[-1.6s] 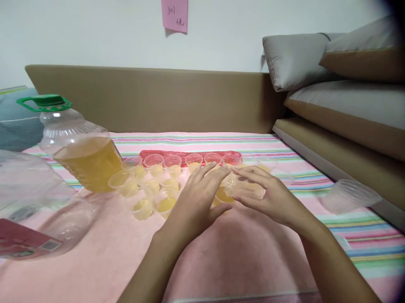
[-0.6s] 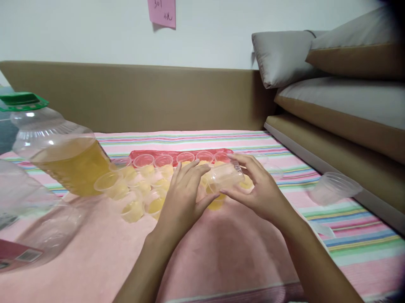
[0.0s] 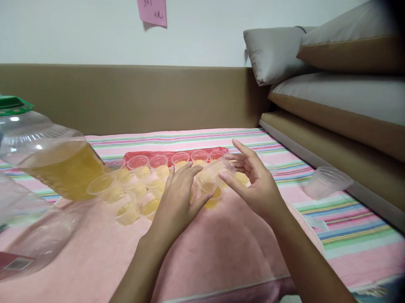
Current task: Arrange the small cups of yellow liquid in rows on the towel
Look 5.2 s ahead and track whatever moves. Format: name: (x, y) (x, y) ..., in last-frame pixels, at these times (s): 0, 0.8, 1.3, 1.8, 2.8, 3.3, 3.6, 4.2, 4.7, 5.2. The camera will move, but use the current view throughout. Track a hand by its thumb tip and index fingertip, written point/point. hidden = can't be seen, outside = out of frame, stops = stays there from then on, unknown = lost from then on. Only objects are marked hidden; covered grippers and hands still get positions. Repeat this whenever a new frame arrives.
left hand: (209, 192)/(204, 170) (206, 191)/(204, 169) (206, 191)/(205, 168) (206, 190)/(206, 169) (208, 189)/(206, 163) (207, 188)/(206, 164) stops
right hand: (222, 174)/(233, 141) (222, 174)/(222, 148) (222, 174)/(237, 137) (225, 175)/(221, 153) (225, 177)/(226, 148) (224, 174)/(256, 130) (225, 175)/(255, 129) (229, 173)/(237, 144) (225, 171)/(237, 135) (228, 172)/(229, 147)

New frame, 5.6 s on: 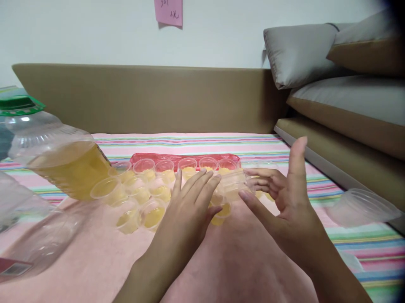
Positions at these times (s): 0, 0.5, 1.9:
right hand: (243, 192)/(284, 144) (241, 196)/(241, 168) (239, 202)/(239, 176)

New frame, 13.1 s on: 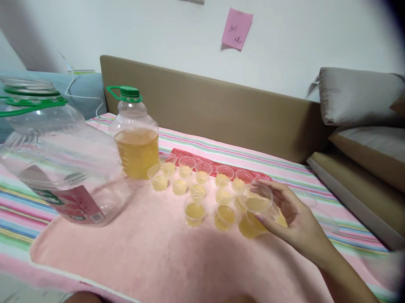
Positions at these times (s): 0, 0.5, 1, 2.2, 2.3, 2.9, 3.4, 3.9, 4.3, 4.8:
small clear plastic cup: (257, 201) (254, 210) (247, 210) (243, 200) (244, 196) (244, 197) (243, 202) (247, 200) stops
right hand: (255, 212)/(259, 183) (246, 219)/(245, 191) (244, 218)/(236, 191) (240, 211)/(243, 181) (246, 209)/(252, 178) (254, 205)/(285, 167) (254, 207)/(255, 183) (256, 208)/(288, 169) (258, 207)/(258, 180) (256, 206)/(291, 169)

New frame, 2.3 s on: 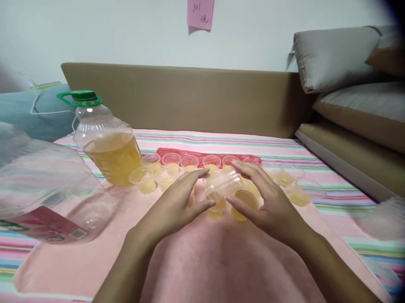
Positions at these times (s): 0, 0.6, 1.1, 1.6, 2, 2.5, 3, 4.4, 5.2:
left hand: (218, 200)/(211, 171) (220, 204)/(215, 176) (219, 204)/(217, 180) (217, 201)/(217, 176) (215, 201)/(218, 178) (219, 202)/(218, 170) (218, 200)/(221, 173) (220, 202)/(219, 169) (219, 201)/(219, 176)
right hand: (227, 196)/(229, 164) (233, 191)/(258, 147) (233, 193)/(231, 168) (235, 193)/(258, 148) (236, 192)/(231, 166) (234, 192)/(261, 147) (235, 192)/(229, 170) (237, 190)/(260, 146) (235, 192)/(235, 163)

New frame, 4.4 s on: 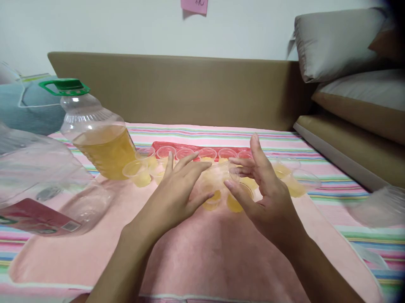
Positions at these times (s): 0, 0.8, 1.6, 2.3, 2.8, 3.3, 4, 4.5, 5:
small clear plastic cup: (218, 177) (217, 179) (218, 177) (220, 175) (219, 179) (221, 178) (222, 177) (229, 179) (230, 176)
left hand: (213, 193)/(212, 161) (213, 193)/(213, 168) (211, 190)/(212, 167) (220, 201)/(212, 149) (212, 190)/(213, 165) (216, 194)/(215, 157) (214, 185)/(213, 156) (223, 203)/(211, 159) (224, 209)/(212, 159)
right hand: (229, 181)/(252, 135) (227, 182)/(227, 153) (232, 180)/(234, 144) (227, 181)/(229, 150) (224, 184)/(226, 152) (226, 181)/(225, 152) (229, 180)/(226, 158) (238, 179)/(233, 160) (241, 178)/(239, 159)

